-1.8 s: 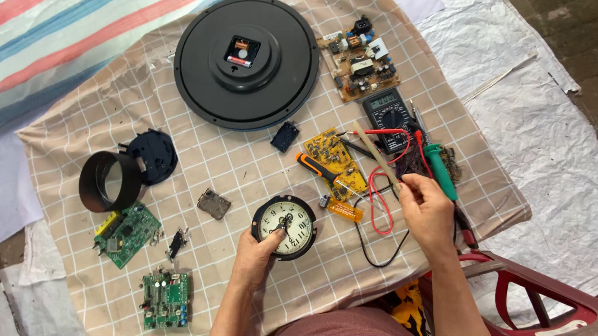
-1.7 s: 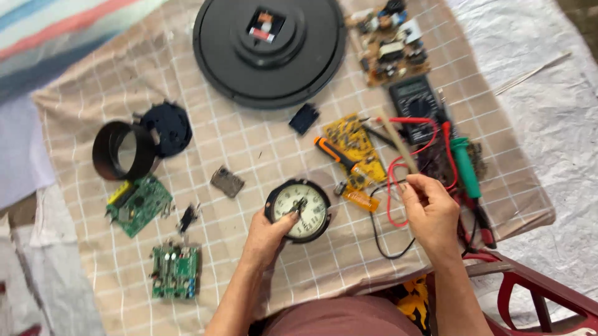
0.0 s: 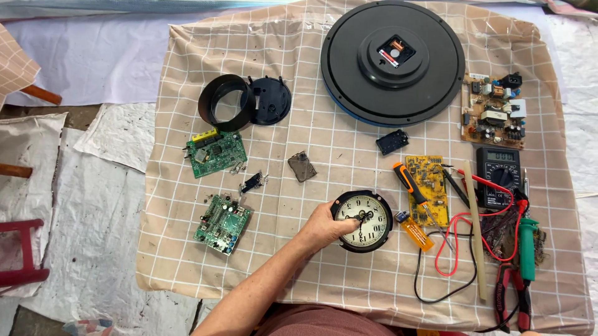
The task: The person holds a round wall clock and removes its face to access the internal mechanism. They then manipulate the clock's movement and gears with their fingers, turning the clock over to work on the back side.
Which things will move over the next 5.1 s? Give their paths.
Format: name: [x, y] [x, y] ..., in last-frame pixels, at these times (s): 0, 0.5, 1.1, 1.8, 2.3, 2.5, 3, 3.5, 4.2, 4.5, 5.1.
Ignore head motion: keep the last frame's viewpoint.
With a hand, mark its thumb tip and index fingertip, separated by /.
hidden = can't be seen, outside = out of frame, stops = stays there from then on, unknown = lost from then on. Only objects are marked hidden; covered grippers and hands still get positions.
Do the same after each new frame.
small round black clock with cream dial: [361, 221] [366, 223] [365, 220] [360, 219] [345, 214] [333, 210] [342, 221] [344, 221] [347, 223] [351, 227] [355, 228]
black rectangular plastic cover: [392, 142] [392, 142] [392, 142] [393, 140] [385, 169] [372, 182] stops
left hand: [362, 224]/[358, 210] [365, 226]/[363, 212] [360, 225]/[364, 210] [363, 224]/[360, 212] [348, 217]/[343, 205] [333, 214]/[329, 204] [343, 224]/[340, 212] [323, 202]/[337, 205] [352, 223]/[347, 214] [354, 227]/[350, 218] [356, 228]/[354, 219]

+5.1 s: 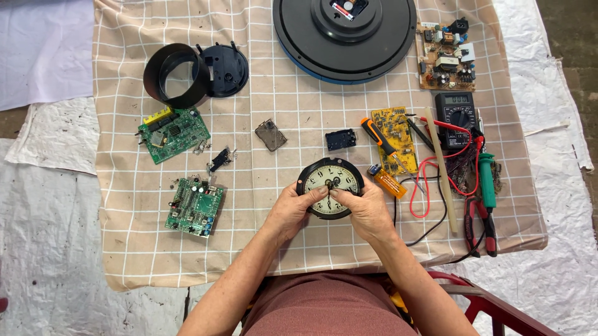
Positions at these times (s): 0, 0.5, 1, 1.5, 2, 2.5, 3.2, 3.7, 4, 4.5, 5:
small round black clock with cream dial: [330, 189] [339, 180] [317, 184] [316, 179] [315, 163] stops
left hand: [330, 188]/[328, 180] [312, 172]/[318, 170] [276, 153]/[320, 159] [302, 162]/[312, 159] [303, 144]/[314, 142] [304, 145]/[313, 139] [303, 145]/[311, 140] [304, 143]/[312, 139] [304, 145]/[312, 140] stops
right hand: [329, 191]/[337, 176] [336, 184]/[347, 168] [325, 190]/[318, 187] [323, 194]/[310, 185] [330, 178]/[326, 156] [326, 167]/[326, 144] [320, 164]/[323, 148] [319, 163]/[320, 151] stops

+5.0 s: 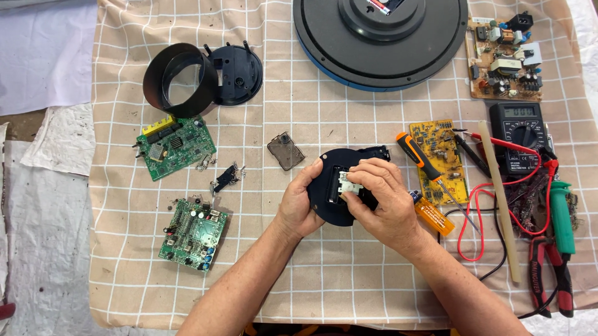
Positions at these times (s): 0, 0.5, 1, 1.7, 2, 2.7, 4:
black rectangular plastic cover: [375, 152] [375, 152] [375, 152] [375, 155] [386, 143] [393, 163] [386, 169]
right hand: [343, 190]/[348, 175] [341, 190]/[346, 174] [342, 187]/[348, 168] [383, 170]/[375, 158] [389, 159]/[389, 149] [388, 168]/[389, 152] [380, 198]/[387, 146]

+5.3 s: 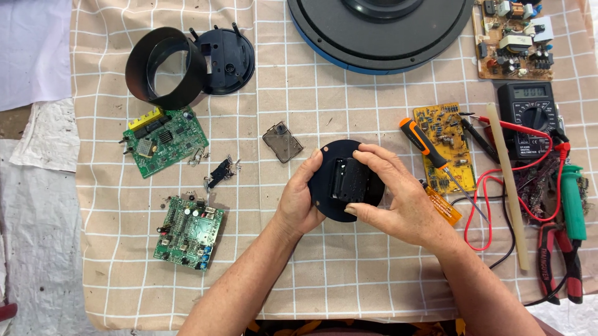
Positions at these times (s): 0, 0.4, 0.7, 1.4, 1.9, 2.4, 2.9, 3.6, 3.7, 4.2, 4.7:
small round black clock with cream dial: [345, 180] [344, 180] [347, 181] [350, 182] [351, 182] [350, 180] [349, 180] [351, 172] [354, 173] [365, 170] [363, 162]
black rectangular plastic cover: [352, 180] [364, 178] [360, 180] [363, 181] [362, 182] [361, 182] [359, 180] [366, 173] [366, 173] [378, 172] [372, 168]
left hand: [323, 152]/[340, 146] [323, 150]/[339, 144] [334, 162]/[343, 151] [345, 175]/[339, 142] [345, 169]/[335, 146] [344, 168]/[334, 146] [332, 162]/[330, 145] [322, 154]/[334, 137] [325, 156]/[335, 138] [349, 189]/[340, 153] [365, 188]/[353, 158]
right hand: [349, 208]/[355, 154] [359, 207]/[362, 151] [356, 208]/[357, 154] [356, 208]/[358, 155] [355, 209]/[357, 156] [354, 210]/[358, 156] [352, 207]/[356, 153] [353, 199]/[366, 150] [355, 201]/[369, 152] [363, 194]/[381, 146] [364, 193]/[381, 142]

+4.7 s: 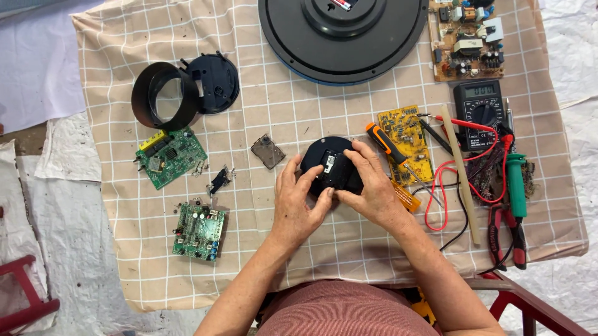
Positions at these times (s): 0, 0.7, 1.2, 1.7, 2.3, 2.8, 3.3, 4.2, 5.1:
left hand: [332, 191]/[321, 168] [340, 185]/[327, 165] [340, 185]/[328, 161] [342, 182]/[328, 159] [342, 181]/[330, 160] [342, 187]/[328, 160] [343, 194]/[322, 158] [340, 190]/[328, 163] [337, 191]/[325, 171]

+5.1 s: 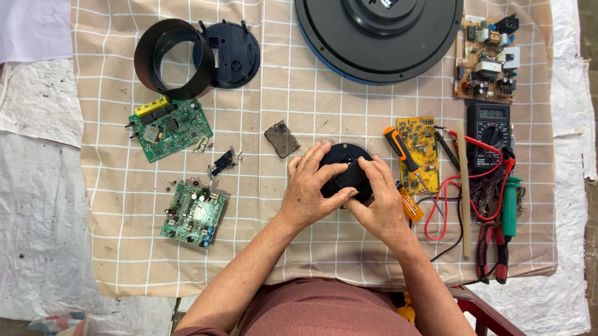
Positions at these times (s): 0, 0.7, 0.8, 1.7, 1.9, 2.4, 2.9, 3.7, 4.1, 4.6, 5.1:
left hand: [353, 189]/[344, 167] [325, 170]/[333, 162] [334, 175]/[337, 167] [345, 182]/[345, 171] [345, 183]/[346, 169] [343, 182]/[345, 171] [341, 183]/[344, 173] [343, 184]/[348, 172] [344, 184]/[347, 170] [360, 204]/[350, 177] [360, 204]/[350, 178]
right hand: [345, 194]/[360, 161] [340, 199]/[359, 160] [339, 200]/[359, 160] [345, 194]/[360, 162] [343, 194]/[359, 163] [342, 198]/[360, 164] [339, 200]/[359, 163] [349, 195]/[355, 163] [351, 197]/[359, 163] [357, 190]/[359, 164] [356, 188]/[359, 164]

